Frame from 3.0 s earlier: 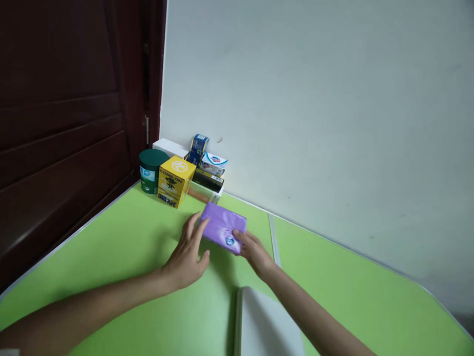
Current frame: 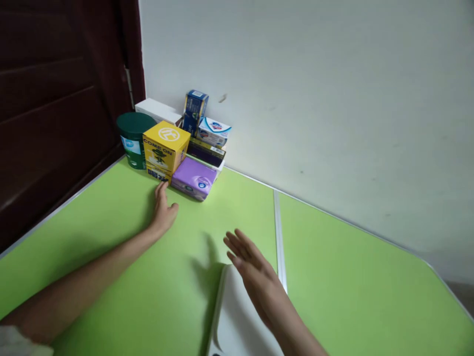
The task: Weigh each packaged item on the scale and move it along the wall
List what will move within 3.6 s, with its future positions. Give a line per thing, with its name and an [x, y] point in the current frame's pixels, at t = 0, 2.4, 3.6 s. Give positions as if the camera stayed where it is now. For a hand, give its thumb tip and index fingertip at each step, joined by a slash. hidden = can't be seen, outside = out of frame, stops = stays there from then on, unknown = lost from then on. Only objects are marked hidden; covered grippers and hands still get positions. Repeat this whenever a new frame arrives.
purple tissue pack: [194, 178] [402, 292] [354, 220]
left hand: [173, 204]/[168, 182] [398, 342]/[358, 270] [329, 261]/[324, 230]

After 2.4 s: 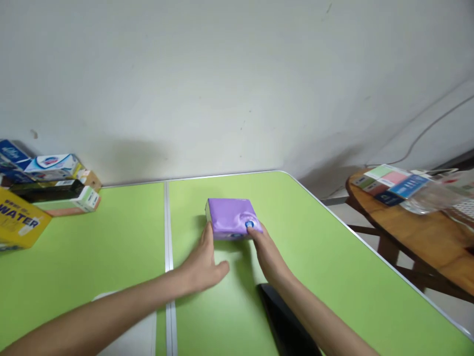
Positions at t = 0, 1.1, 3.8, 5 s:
purple tissue pack: [233, 219] [225, 175] stops
yellow cube box: [19, 222] [19, 222] outside [311, 174]
left hand: [227, 263]/[209, 220] [198, 225]/[196, 200] outside/[40, 315] [288, 200]/[272, 163]

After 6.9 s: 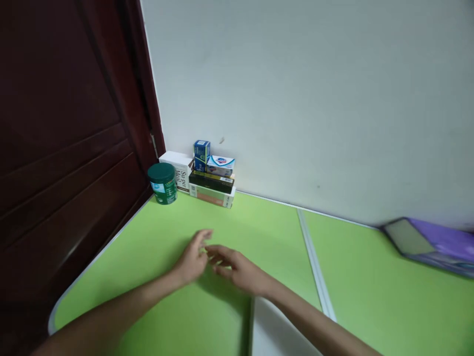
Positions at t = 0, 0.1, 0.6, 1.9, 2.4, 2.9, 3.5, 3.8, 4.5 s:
dark green round tub: [162, 184] [162, 184] [162, 181] [284, 328] outside outside outside outside outside
left hand: [203, 256]/[212, 233] [179, 229]/[180, 212] [162, 192]/[152, 177] [243, 348]/[228, 246] outside/[376, 328] outside outside outside [367, 347]/[379, 353]
right hand: [212, 269]/[201, 253] [190, 234]/[189, 218] [161, 191]/[175, 174] outside/[392, 327] outside outside outside outside outside/[354, 318]

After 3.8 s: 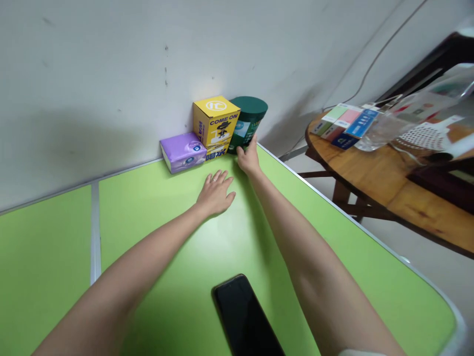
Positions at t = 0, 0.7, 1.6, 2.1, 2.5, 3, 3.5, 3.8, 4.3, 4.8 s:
long black and gold box: outside outside outside outside outside outside [79, 304] [128, 203] [141, 180] [211, 169]
left hand: [234, 193]/[232, 178] outside/[73, 353] outside outside outside outside outside/[3, 326] [89, 227]/[92, 205] [111, 197]/[114, 180] [188, 188]/[183, 171]
right hand: [237, 149]/[249, 134] outside outside outside outside outside [130, 310]/[108, 276] [157, 202]/[149, 189] [167, 181]/[162, 169] [234, 169]/[226, 154]

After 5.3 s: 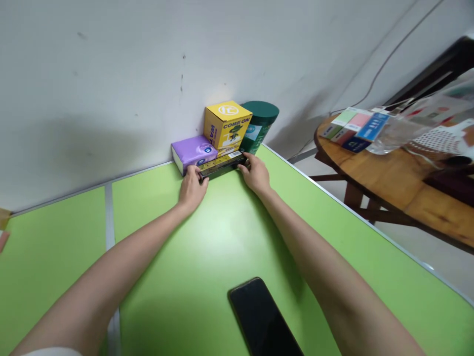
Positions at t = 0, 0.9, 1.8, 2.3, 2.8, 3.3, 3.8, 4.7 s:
long light green and white box: outside outside outside outside outside [158, 325] [232, 194] [224, 158]
left hand: [205, 179]/[200, 171] outside/[40, 311] outside outside unknown
right hand: [240, 165]/[242, 153] outside outside outside outside [219, 338]/[213, 265] [267, 188]/[260, 182] [246, 151]/[242, 153]

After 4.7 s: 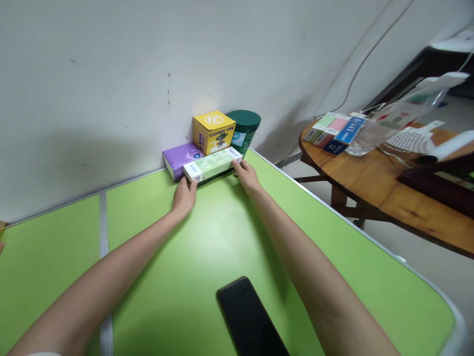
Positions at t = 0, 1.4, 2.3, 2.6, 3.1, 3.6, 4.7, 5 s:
long pink and white box: outside outside [15, 300] outside outside [137, 333] [219, 156] [219, 158]
left hand: [195, 181]/[192, 178] outside outside outside outside outside [199, 179]/[187, 161] [171, 220]/[175, 202]
right hand: [232, 157]/[230, 159] outside outside/[3, 291] outside outside outside/[188, 298] [239, 148]/[240, 144] [215, 194]/[211, 190]

